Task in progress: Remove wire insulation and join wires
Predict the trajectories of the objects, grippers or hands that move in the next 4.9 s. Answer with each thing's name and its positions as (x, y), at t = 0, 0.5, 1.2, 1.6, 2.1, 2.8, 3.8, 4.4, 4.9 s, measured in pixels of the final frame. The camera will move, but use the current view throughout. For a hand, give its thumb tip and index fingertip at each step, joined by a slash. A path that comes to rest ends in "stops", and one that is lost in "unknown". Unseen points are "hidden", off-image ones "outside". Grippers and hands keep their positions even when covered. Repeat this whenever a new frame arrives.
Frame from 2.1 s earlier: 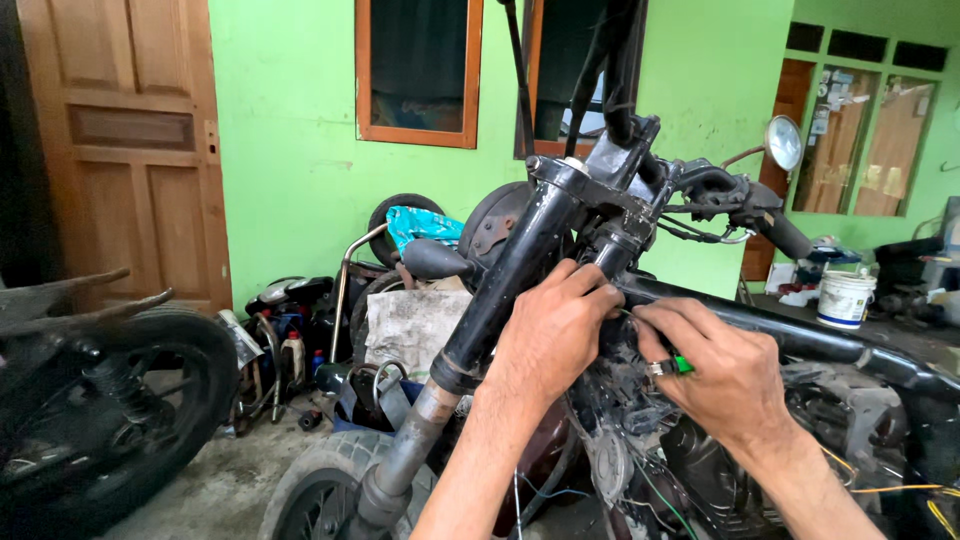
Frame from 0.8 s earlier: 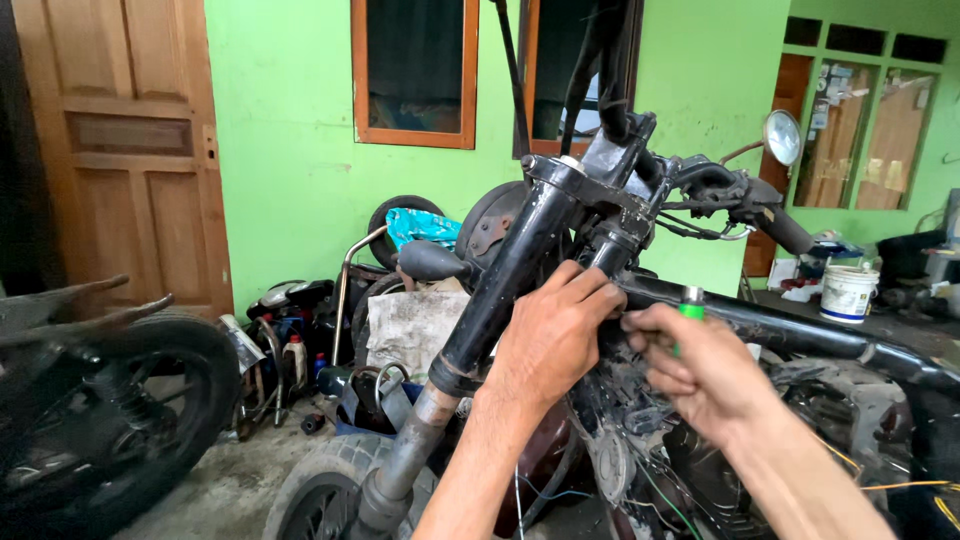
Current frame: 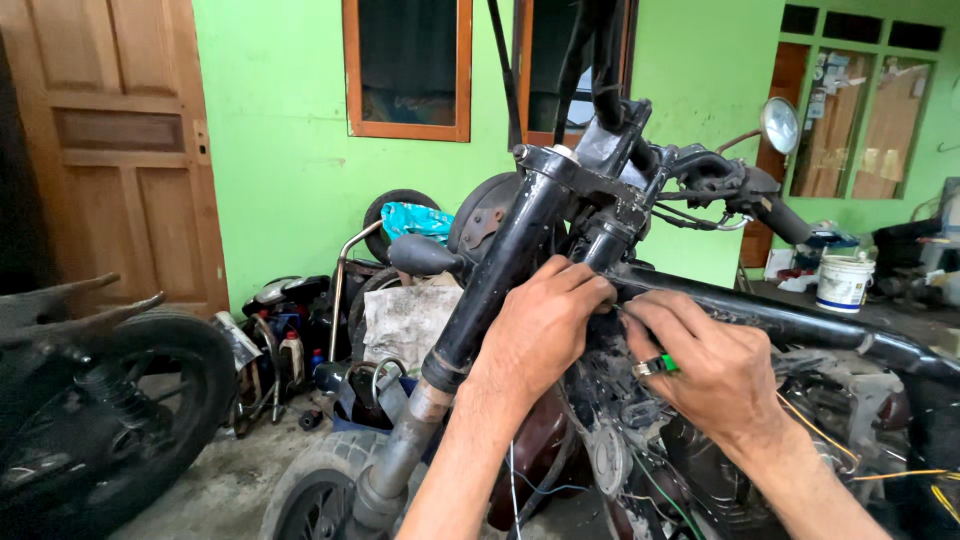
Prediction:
green lighter: (655, 366) (666, 321) (657, 367) (677, 335) (655, 365) (672, 352) (667, 362) (677, 313) (670, 357)
right hand: (628, 316)/(622, 310) (624, 320)/(616, 325) (636, 318)/(630, 310) (631, 312)/(633, 326) (641, 314)/(633, 304) (625, 331)/(636, 294) (630, 323)/(639, 296) (625, 320)/(620, 325) (631, 328)/(632, 302)

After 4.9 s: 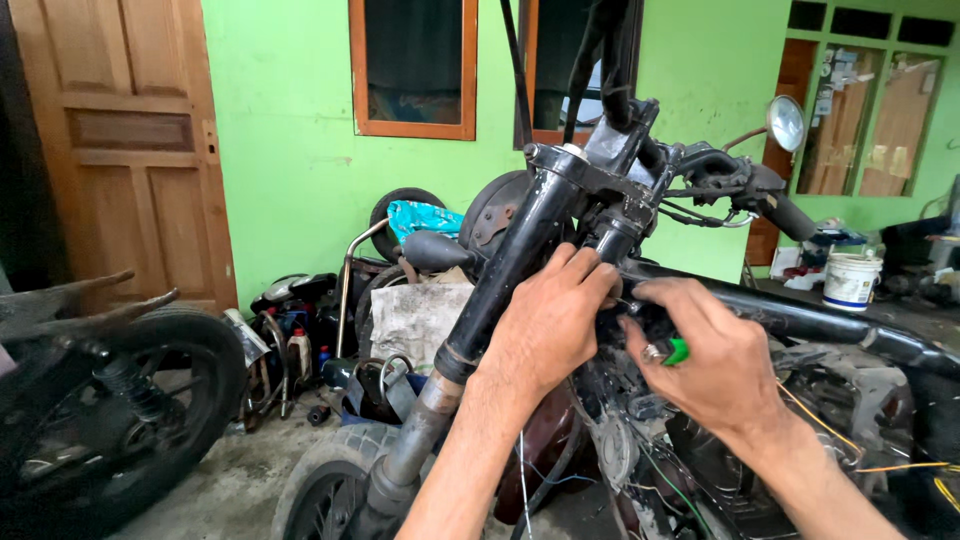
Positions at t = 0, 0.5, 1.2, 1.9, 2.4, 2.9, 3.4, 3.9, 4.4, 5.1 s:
green lighter: (667, 351) (673, 335) (655, 363) (673, 346) (635, 400) (654, 337) (636, 334) (628, 344) (626, 359) (636, 359)
green wire: (621, 303) (607, 312) (594, 291) (573, 299) (568, 304) (569, 302) (567, 298) (564, 295) (565, 295) (574, 294)
white wire: (522, 477) (522, 477) (528, 444) (524, 462) (517, 431) (529, 480) (521, 474) (514, 469) (571, 496) (576, 462)
left hand: (610, 299)/(610, 289) (593, 286)/(613, 276) (553, 323)/(516, 332) (539, 370)/(505, 365) (515, 414)/(477, 412) (554, 372)/(508, 375) (535, 363)/(526, 376) (536, 351)/(536, 355) (550, 369)/(540, 319) (562, 362)/(569, 347)
right hand: (629, 323)/(630, 297) (627, 339)/(616, 341) (622, 332)/(619, 318) (630, 333)/(627, 346) (613, 390)/(607, 378) (614, 331)/(608, 329) (597, 327)/(591, 330) (584, 347)/(581, 351) (580, 347)/(576, 344) (603, 335)/(604, 315)

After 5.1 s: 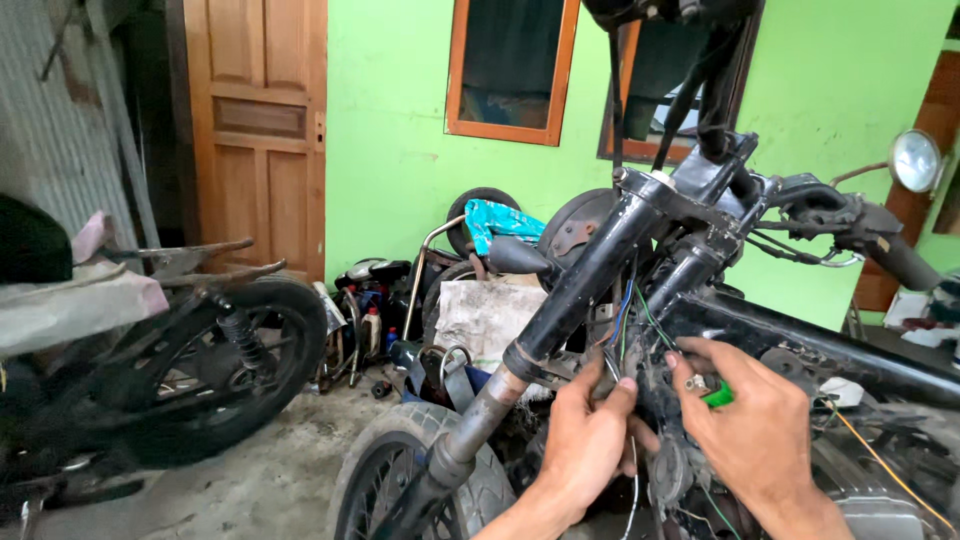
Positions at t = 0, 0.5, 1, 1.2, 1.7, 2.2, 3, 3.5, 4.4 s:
green lighter: (711, 391) (696, 395) (701, 386) (700, 387) (699, 388) (700, 389) (713, 389) (734, 355) (737, 374)
green wire: (653, 318) (650, 318) (653, 322) (653, 322) (656, 323) (655, 320) (669, 328) (673, 345) (668, 322)
white wire: (634, 480) (631, 511) (584, 379) (584, 378) (597, 487) (579, 534) (609, 496) stops
left hand: (632, 382)/(640, 368) (646, 392)/(635, 356) (602, 403)/(601, 354) (606, 411)/(601, 360) (625, 401)/(620, 342) (608, 378)/(587, 342) (654, 349)/(656, 338) (652, 336)/(651, 342) (605, 319)/(602, 318)
right hand: (678, 362)/(682, 343) (677, 366)/(675, 352) (684, 368)/(680, 363) (684, 366)/(680, 361) (684, 369)/(680, 360) (685, 367)/(681, 362) (695, 357)/(693, 354) (691, 360)/(681, 362) (699, 354)/(703, 354)

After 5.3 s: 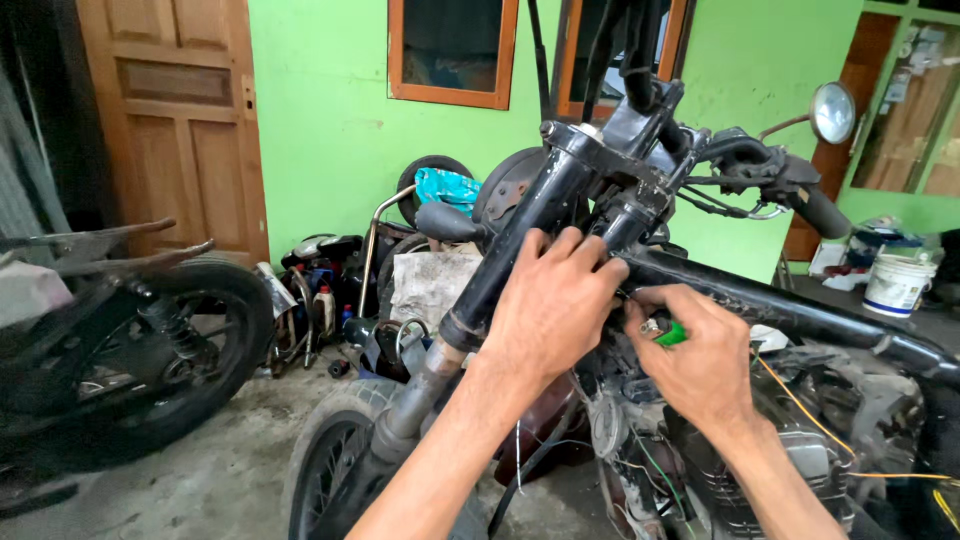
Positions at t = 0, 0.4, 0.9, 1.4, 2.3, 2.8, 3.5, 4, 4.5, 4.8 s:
green lighter: (665, 332) (682, 338) (682, 339) (694, 337) (703, 325) (643, 345) (636, 328) stops
left hand: (608, 301)/(608, 280) (615, 311)/(609, 299) (614, 308)/(615, 293) (623, 311)/(615, 295) (618, 289)/(617, 282) (621, 293)/(614, 280) (610, 290)/(615, 279) stops
right hand: (631, 305)/(632, 303) (635, 311)/(638, 308) (631, 310)/(635, 311) (637, 311)/(653, 297) (674, 295)/(654, 295) (649, 306)/(614, 355) (647, 300)/(624, 349) stops

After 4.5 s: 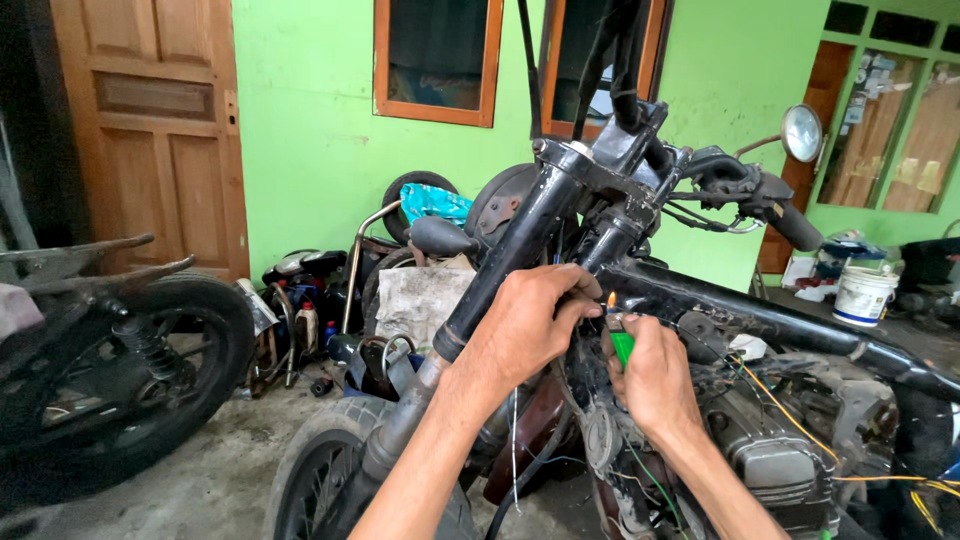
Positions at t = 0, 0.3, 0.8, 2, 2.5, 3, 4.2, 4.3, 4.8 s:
green lighter: (621, 342) (621, 344) (623, 344) (676, 333) (699, 326) (696, 328) (696, 338) (699, 338) (705, 334)
thin black wire: hidden hidden hidden (711, 314) (713, 302) (692, 299) (714, 312) stops
left hand: (596, 295)/(595, 286) (597, 298)/(594, 286) (600, 301)/(597, 292) (611, 303)/(615, 302) (606, 283)/(602, 312) (599, 296)/(620, 237) (603, 331)/(646, 237) (613, 319)/(638, 232) (624, 319)/(640, 265)
right hand: (629, 315)/(609, 362) (627, 315)/(608, 360) (629, 317)/(608, 360) (646, 294)/(629, 305) (656, 294)/(639, 305) (644, 296)/(630, 312) (648, 302)/(639, 308) (652, 302)/(641, 304) (657, 295)/(645, 301)

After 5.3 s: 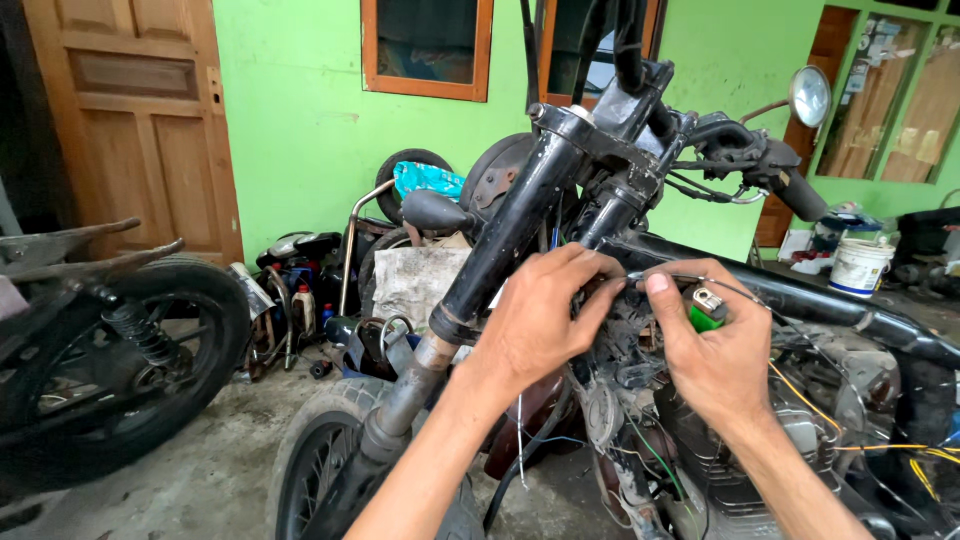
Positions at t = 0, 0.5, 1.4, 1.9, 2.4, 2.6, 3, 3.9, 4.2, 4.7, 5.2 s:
green lighter: (705, 310) (703, 331) (655, 301) (678, 294) (681, 294) (674, 293) (663, 302) stops
thin black wire: (717, 283) (706, 304) (690, 301) (694, 290) (696, 292) (692, 294) (690, 304) (694, 309) (697, 314) (691, 318) (692, 324)
left hand: (621, 288)/(624, 272) (564, 301)/(590, 274) (579, 267)/(585, 249) (585, 274)/(596, 251) (590, 261)/(592, 248) (594, 262)/(594, 249) (596, 274)/(595, 249) (595, 270)/(595, 248) (589, 261)/(587, 254) (595, 265)/(592, 253) (595, 254)/(596, 243)
right hand: (658, 272)/(650, 273) (635, 324)/(628, 328) (604, 286)/(604, 267) (616, 276)/(621, 261) (618, 272)/(625, 262) (613, 272)/(621, 264) (608, 273)/(614, 255) (614, 274)/(618, 266) (623, 277)/(628, 266) (615, 281)/(606, 274) (617, 284)/(611, 276)

